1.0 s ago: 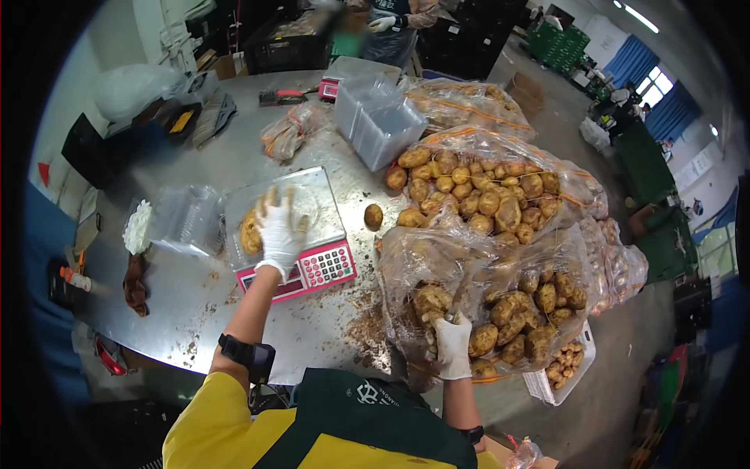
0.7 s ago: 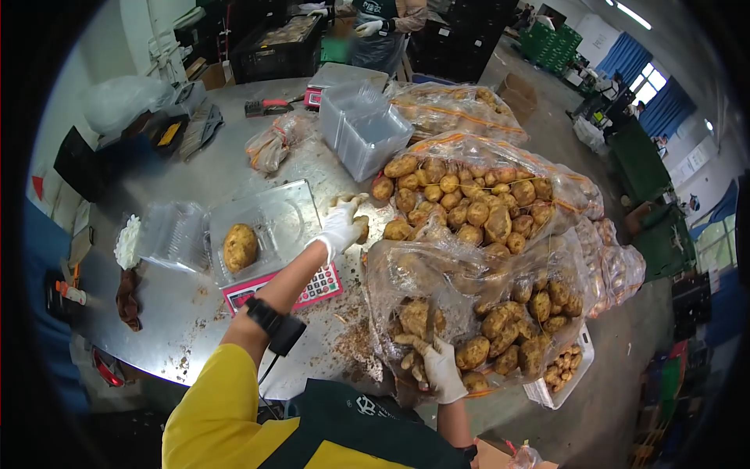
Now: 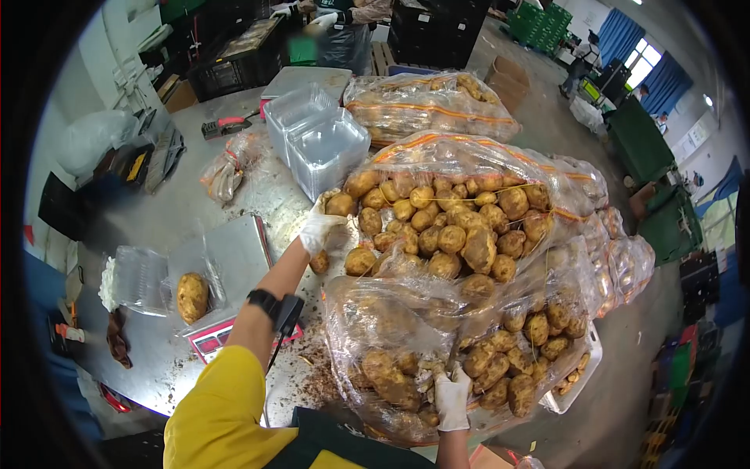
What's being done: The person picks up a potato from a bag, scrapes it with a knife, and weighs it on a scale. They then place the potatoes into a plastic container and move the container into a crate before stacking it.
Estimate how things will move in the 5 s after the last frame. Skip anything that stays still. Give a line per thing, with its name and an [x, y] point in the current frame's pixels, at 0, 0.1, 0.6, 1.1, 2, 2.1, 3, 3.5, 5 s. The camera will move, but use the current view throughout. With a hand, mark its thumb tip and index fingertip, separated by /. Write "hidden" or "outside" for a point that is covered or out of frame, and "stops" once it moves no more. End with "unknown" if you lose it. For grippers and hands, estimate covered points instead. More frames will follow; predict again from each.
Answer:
small curved knife: [452, 355] [449, 350] [407, 376] [363, 404] [312, 383] [305, 376] [313, 383] [341, 397] [262, 318]
smooth round potato: [340, 206] [331, 213] [313, 320] [308, 414] [288, 375] [288, 379] [289, 367] [236, 340] [207, 293]
clear plastic clamshell container: [205, 285] [205, 285] [205, 285] [205, 285] [205, 285] [205, 285] [205, 285] [205, 285] [192, 294]
left hand: [347, 220]/[339, 194] [335, 227]/[331, 196] [304, 287]/[327, 290] [311, 381]/[321, 384] [268, 353]/[299, 354] [271, 355]/[300, 357] [265, 350]/[301, 353] [229, 333]/[232, 313] [161, 309]/[150, 296]
right hand: [435, 368]/[433, 358] [427, 367]/[426, 357] [384, 395]/[385, 385] [331, 410]/[333, 404] [305, 413]/[323, 387] [311, 410]/[327, 384] [309, 407]/[323, 388] [327, 412]/[341, 385] [260, 352]/[262, 339]

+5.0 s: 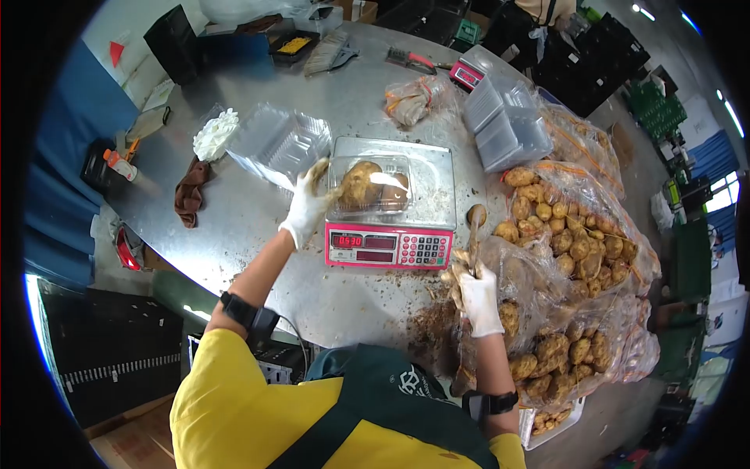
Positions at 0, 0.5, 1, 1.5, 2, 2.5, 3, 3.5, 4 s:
small curved knife: [473, 238] [434, 183] [435, 184] [435, 186] [433, 185] [429, 185] [453, 201] [459, 227] [371, 224]
smooth round potato: [394, 193] [394, 193] [393, 194] [396, 197] [393, 196] [393, 196] [393, 196] [393, 193] [310, 243]
large oval yellow potato: [360, 185] [360, 185] [360, 185] [360, 185] [360, 185] [360, 185] [360, 185] [360, 185] [311, 269]
clear plastic clamshell container: [373, 185] [378, 177] [378, 177] [378, 177] [378, 177] [378, 177] [378, 177] [374, 186] [305, 257]
left hand: [337, 182]/[326, 163] [372, 214]/[373, 200] [400, 206]/[411, 179] [403, 178]/[409, 171] [316, 131]/[329, 132] [326, 206]/[322, 190] [312, 166]/[313, 159] [353, 155]/[346, 153] [279, 269]/[281, 265]
right hand: [455, 266]/[455, 255] [418, 203]/[416, 201] [410, 207]/[412, 206] [412, 211]/[413, 211] [417, 203]/[412, 206] [410, 210]/[408, 214] [429, 219]/[426, 221] [442, 242]/[435, 246] [366, 241]/[365, 242]

